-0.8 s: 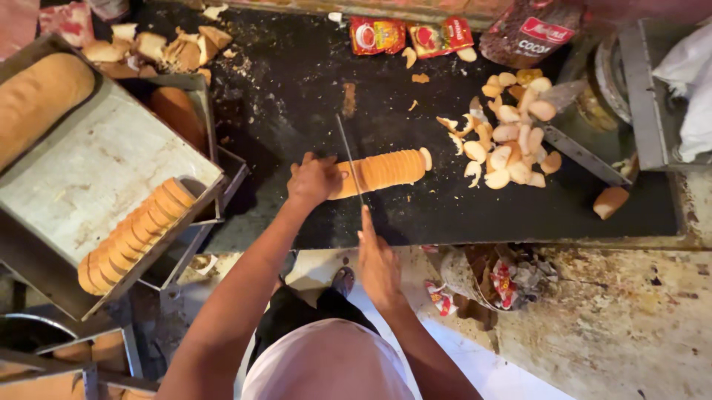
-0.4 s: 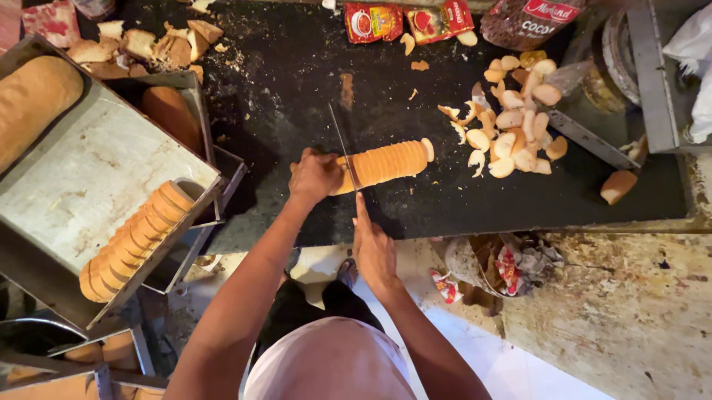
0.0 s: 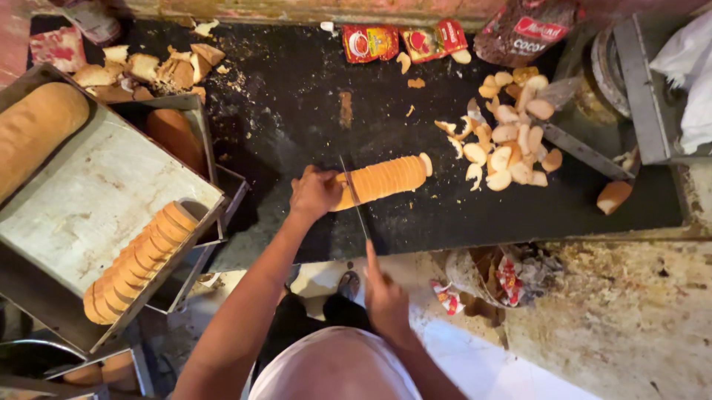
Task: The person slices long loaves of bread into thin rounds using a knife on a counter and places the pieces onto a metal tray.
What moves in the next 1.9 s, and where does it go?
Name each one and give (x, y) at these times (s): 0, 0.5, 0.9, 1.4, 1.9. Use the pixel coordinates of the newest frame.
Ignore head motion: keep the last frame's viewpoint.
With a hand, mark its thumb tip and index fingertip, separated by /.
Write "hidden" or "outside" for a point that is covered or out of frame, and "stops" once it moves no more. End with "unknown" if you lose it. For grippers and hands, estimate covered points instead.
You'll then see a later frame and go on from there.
long bread knife: (357, 208) (356, 207) (343, 176) (358, 227) (358, 229)
right hand: (365, 265)/(369, 238) (365, 271)/(372, 242) (351, 242)/(359, 209) (367, 281)/(370, 253) (368, 289)/(373, 260)

